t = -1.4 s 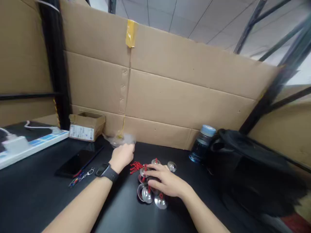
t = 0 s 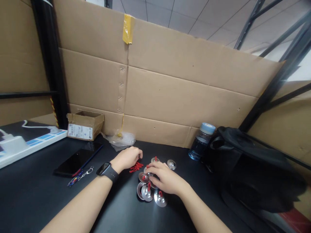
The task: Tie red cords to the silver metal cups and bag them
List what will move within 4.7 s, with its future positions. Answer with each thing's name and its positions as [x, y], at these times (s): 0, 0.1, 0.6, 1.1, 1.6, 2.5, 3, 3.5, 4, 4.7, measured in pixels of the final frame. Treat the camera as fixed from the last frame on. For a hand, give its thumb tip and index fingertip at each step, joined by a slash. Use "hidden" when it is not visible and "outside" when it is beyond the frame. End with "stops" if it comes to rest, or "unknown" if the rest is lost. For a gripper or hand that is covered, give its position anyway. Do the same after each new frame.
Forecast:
silver metal cup: [147, 171] [147, 171] [148, 171] [150, 172] [152, 173] [156, 165] [159, 156] [157, 158] [157, 159] [155, 160]
bunch of red cords: [136, 167] [136, 167] [139, 165] [137, 165] [137, 163] [134, 160] [132, 158] stops
left hand: [136, 156]/[141, 159] [136, 155]/[141, 157] [139, 169]/[145, 166] [135, 168]/[140, 169] [136, 163]/[140, 164] [140, 150]/[144, 151] [156, 159]/[159, 154] [159, 161]/[161, 154] [157, 162]/[160, 153] [154, 163]/[159, 155]
right hand: [151, 178]/[145, 176] [151, 179]/[145, 177] [151, 179]/[145, 176] [152, 178]/[145, 174] [153, 176]/[148, 173] [158, 166]/[152, 163] [164, 156]/[167, 152] [160, 159]/[162, 157] [158, 163]/[159, 158] [154, 170]/[157, 158]

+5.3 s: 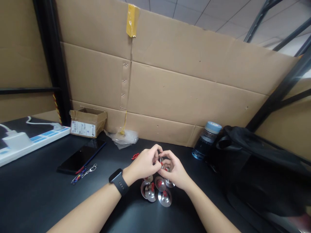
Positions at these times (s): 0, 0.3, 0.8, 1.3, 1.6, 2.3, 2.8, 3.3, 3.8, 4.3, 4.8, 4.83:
silver metal cup: [161, 162] [160, 162] [161, 162] [161, 162] [161, 162] [161, 162] [162, 162] [162, 160] [163, 160] [166, 158] [184, 158] [184, 158]
left hand: [157, 163]/[163, 155] [156, 164]/[163, 155] [156, 165]/[162, 157] [156, 165]/[162, 158] [156, 165]/[162, 158] [157, 164]/[162, 157] [163, 155]/[163, 156] [161, 158]/[162, 156] [159, 162]/[164, 155] [155, 155]/[158, 149] [135, 151]/[139, 151] [135, 151]/[140, 151]
right hand: [158, 170]/[160, 158] [158, 171]/[160, 159] [159, 173]/[160, 160] [159, 173]/[160, 160] [159, 173]/[160, 161] [160, 173]/[160, 161] [159, 171]/[160, 159] [161, 169]/[160, 159] [161, 168]/[161, 157] [165, 165]/[165, 154] [181, 163]/[180, 157] [181, 163]/[180, 158]

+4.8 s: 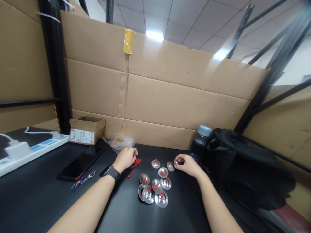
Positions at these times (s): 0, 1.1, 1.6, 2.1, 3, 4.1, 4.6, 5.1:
silver metal cup: [179, 161] [173, 165] [170, 165] stops
silver metal cup with red cord: [163, 173] [163, 173] [163, 173] hidden hidden [162, 178] [162, 179] [166, 178]
left hand: [133, 156]/[137, 156] [139, 162]/[140, 160] [139, 159]/[140, 160] [147, 156]/[149, 157] [151, 174]/[155, 170] [138, 162]/[143, 163] [137, 163]/[140, 164] [139, 165]/[140, 164]
right hand: [176, 166]/[175, 161] [171, 171]/[169, 165] [165, 164]/[162, 160] [154, 184]/[149, 177] [157, 187]/[151, 182] [157, 188]/[151, 181] [157, 187]/[151, 181] [163, 187]/[157, 179]

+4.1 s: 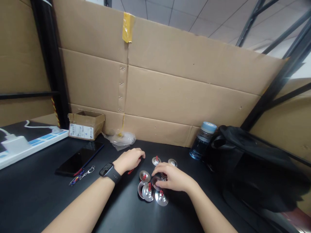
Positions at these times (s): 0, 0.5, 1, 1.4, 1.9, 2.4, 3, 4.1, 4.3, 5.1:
silver metal cup: hidden hidden hidden [165, 180] [166, 176] [161, 163] [156, 163] [156, 165] [156, 166] [161, 163]
silver metal cup with red cord: [163, 176] [163, 177] [167, 176] [170, 176] [172, 177] [175, 178] stops
red cord loop: hidden hidden hidden hidden hidden [164, 161] [159, 162] [157, 165] [156, 165] [158, 161]
left hand: [139, 159]/[144, 160] [138, 159]/[141, 161] [139, 161]/[141, 161] [140, 163]/[141, 161] [140, 163]/[142, 161] [156, 163]/[159, 162] [156, 165]/[158, 167] [154, 170]/[155, 169] [154, 170]/[155, 170] [154, 164]/[157, 164]
right hand: [158, 186]/[152, 178] [157, 185]/[152, 178] [164, 184]/[158, 176] [167, 180]/[160, 174] [166, 174]/[161, 173] [163, 161]/[162, 160] [159, 163]/[159, 160] [157, 171]/[156, 167] [158, 175]/[156, 167] [159, 170]/[156, 158]

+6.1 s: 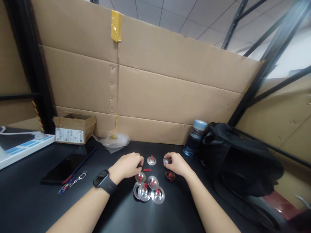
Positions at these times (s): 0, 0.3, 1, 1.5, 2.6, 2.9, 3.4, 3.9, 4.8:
left hand: [139, 168]/[142, 167] [132, 163]/[134, 164] [118, 164]/[125, 163] [122, 163]/[129, 163] [137, 160]/[147, 160] [151, 158]/[155, 159] [152, 161]/[156, 159] [131, 158]/[135, 160] [131, 177]/[145, 175]
right hand: [166, 164]/[164, 160] [165, 165]/[164, 160] [165, 167]/[163, 160] [165, 167]/[162, 161] [161, 165]/[157, 158] [152, 167]/[150, 159] [153, 162]/[152, 163] [154, 163]/[152, 164] [154, 175]/[149, 171]

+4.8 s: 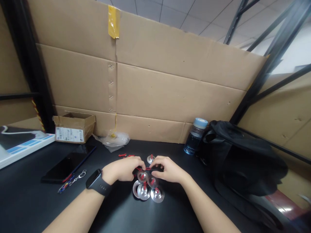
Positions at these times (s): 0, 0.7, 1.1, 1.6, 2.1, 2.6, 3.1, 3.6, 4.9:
silver metal cup with red cord: [143, 176] [147, 173] [149, 174] [152, 172] [154, 168] [154, 166] [155, 166] [155, 167] [154, 169]
bunch of red cords: [126, 156] [126, 156] [126, 156] [126, 156] [126, 156] [126, 156] [131, 172] [131, 172] [130, 169]
left hand: [131, 176]/[145, 173] [144, 176]/[151, 167] [144, 172]/[148, 172] [145, 171]/[148, 172] [138, 172]/[139, 176] [134, 178]/[142, 174] [131, 175]/[138, 171] [132, 174]/[136, 162] [134, 162]/[134, 156]
right hand: [153, 174]/[149, 169] [153, 172]/[149, 169] [150, 178]/[146, 172] [150, 182]/[146, 174] [152, 173]/[147, 166] [152, 170]/[148, 163] [152, 171]/[149, 165] [152, 172]/[149, 166] [152, 174]/[148, 169]

